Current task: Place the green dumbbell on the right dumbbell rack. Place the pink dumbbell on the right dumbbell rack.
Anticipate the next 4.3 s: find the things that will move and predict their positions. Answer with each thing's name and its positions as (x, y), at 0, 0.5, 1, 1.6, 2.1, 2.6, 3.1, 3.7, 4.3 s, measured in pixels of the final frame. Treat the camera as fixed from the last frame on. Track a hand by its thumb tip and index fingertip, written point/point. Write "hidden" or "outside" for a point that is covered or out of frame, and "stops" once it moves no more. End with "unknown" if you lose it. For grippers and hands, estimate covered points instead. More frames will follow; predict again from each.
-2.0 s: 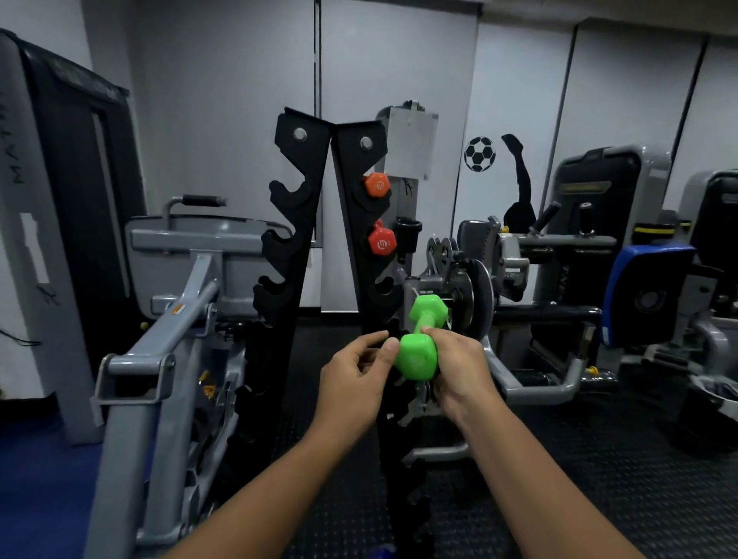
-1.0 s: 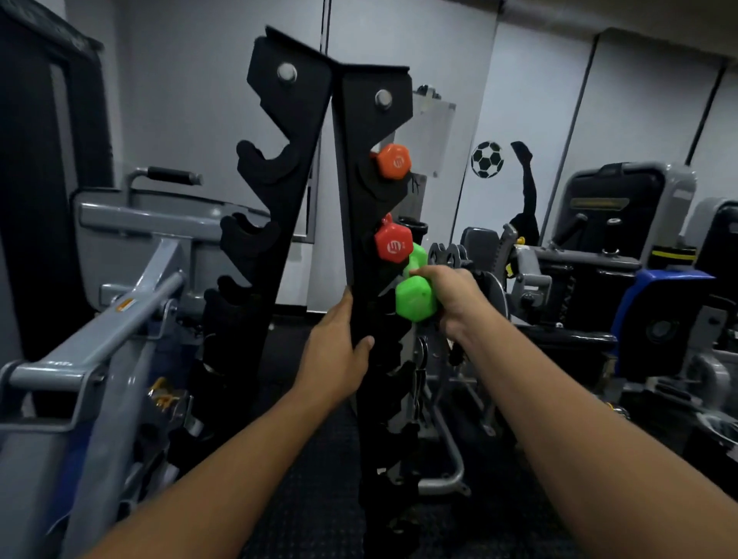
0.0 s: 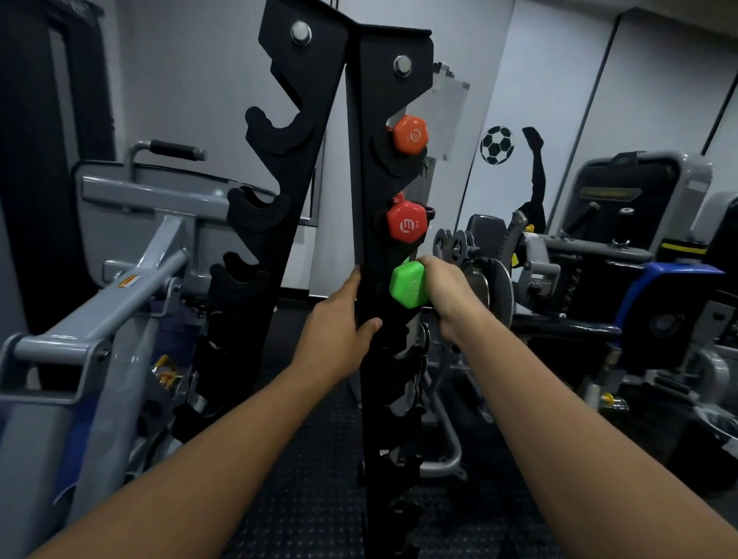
left hand: (377, 320)/(357, 262) (372, 359)/(362, 289) (331, 487)/(336, 398) outside outside outside outside outside outside
right hand: (418, 261)/(405, 273) (419, 319)/(430, 274) (386, 466)/(388, 420) outside outside outside outside outside outside

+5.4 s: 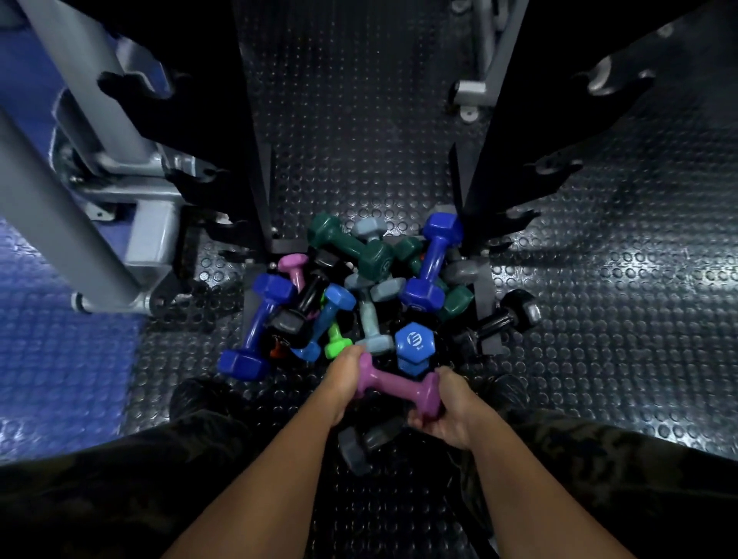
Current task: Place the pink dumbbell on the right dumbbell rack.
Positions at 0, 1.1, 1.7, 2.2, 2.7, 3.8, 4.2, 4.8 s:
pink dumbbell: (395, 386) (641, 239) hidden hidden hidden hidden hidden hidden
left hand: (358, 347)/(371, 364) (618, 300)/(571, 202) unknown

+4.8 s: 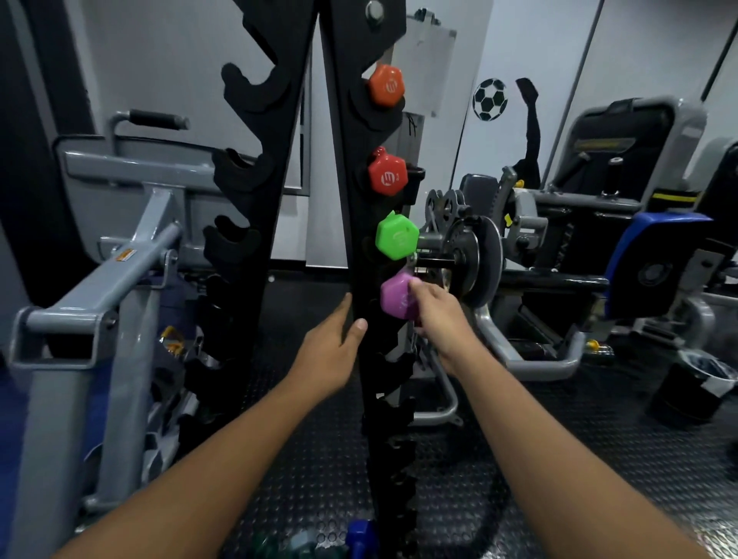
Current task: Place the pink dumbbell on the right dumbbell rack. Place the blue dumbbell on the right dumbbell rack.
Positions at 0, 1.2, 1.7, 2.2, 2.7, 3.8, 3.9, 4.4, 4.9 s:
blue dumbbell: outside outside outside outside outside outside (332, 550) (370, 491) (428, 393)
left hand: (363, 320)/(348, 291) outside/(289, 530) outside outside outside (288, 538)/outside (289, 522)/(307, 548) (311, 472)/(327, 482) (400, 396)/(391, 405)
right hand: (410, 279)/(402, 287) outside/(371, 519) outside outside outside (334, 548)/(344, 543) (343, 539)/(352, 529) (421, 462)/(428, 450) (465, 360)/(466, 348)

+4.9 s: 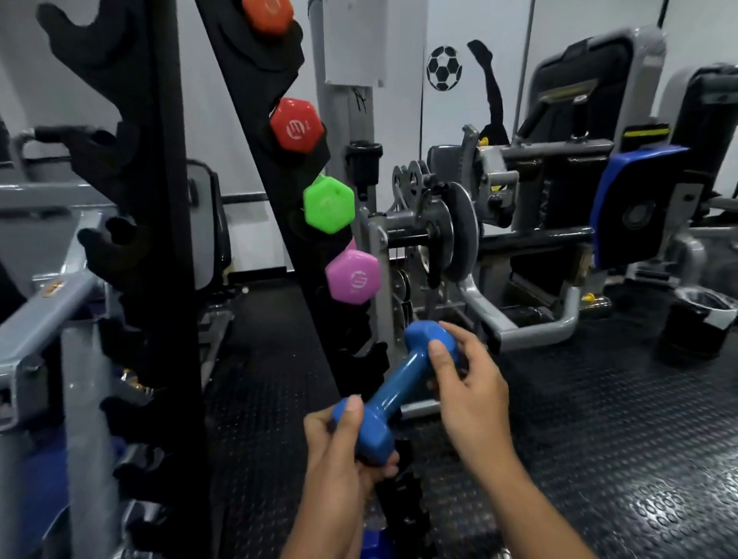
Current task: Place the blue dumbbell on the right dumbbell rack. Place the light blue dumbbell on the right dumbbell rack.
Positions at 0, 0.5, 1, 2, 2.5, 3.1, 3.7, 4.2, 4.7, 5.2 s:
blue dumbbell: (398, 388) (382, 332) (382, 337) (364, 348) stops
left hand: (359, 400)/(357, 410) (367, 351)/(355, 355) (309, 344)/(306, 333) (312, 356)/(315, 334) (295, 448)/(288, 413) (254, 542)/(248, 487) outside outside outside outside
right hand: (438, 340)/(438, 325) (403, 290)/(395, 286) (376, 286)/(368, 287) (372, 329)/(370, 316) (350, 386)/(392, 337) (329, 443)/(368, 379) outside/(340, 524) outside outside outside

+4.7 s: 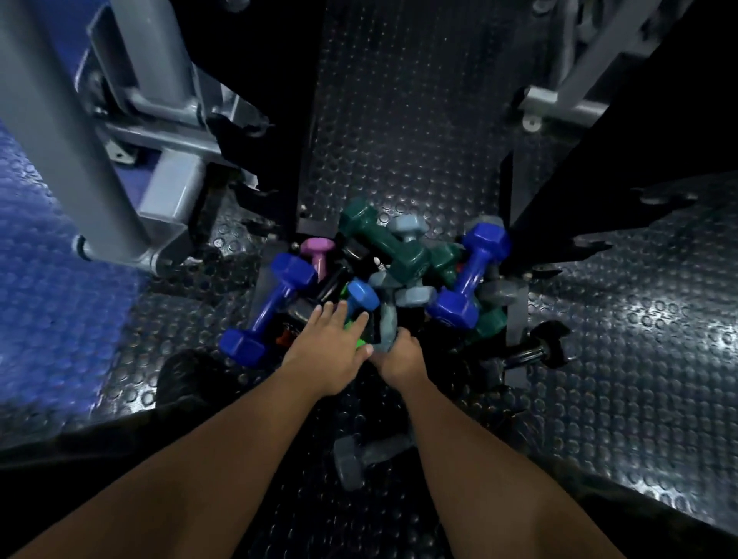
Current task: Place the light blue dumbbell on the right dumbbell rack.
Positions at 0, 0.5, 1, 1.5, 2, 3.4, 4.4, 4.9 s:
light blue dumbbell: (387, 318) (388, 315) (386, 319) (424, 408) (430, 399) outside outside outside
left hand: (368, 342)/(363, 305) (357, 324)/(353, 295) (350, 310)/(342, 308) (380, 304)/(372, 324) (431, 350)/(425, 350) outside unknown
right hand: (365, 352)/(394, 336) (369, 347)/(393, 340) (374, 345)/(393, 339) (438, 453)/(439, 437) (442, 463)/(447, 438) outside unknown

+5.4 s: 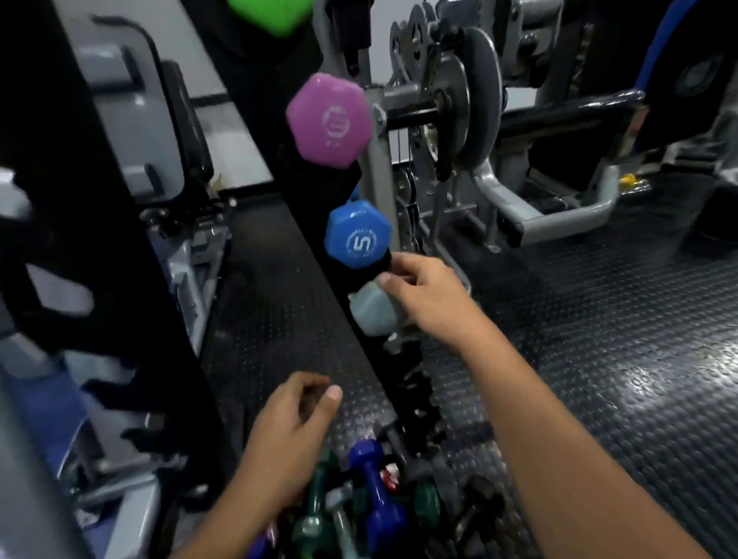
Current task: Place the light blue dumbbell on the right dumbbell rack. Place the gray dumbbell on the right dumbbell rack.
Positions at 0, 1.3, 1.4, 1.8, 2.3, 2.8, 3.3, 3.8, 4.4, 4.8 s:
left hand: (340, 385)/(334, 387) (287, 549)/(277, 484) (286, 550)/(278, 487) outside/(276, 510) outside outside outside outside outside outside
right hand: (385, 274)/(374, 264) (342, 509)/(344, 466) (342, 507)/(345, 467) (349, 530)/(354, 489) outside outside outside outside outside outside

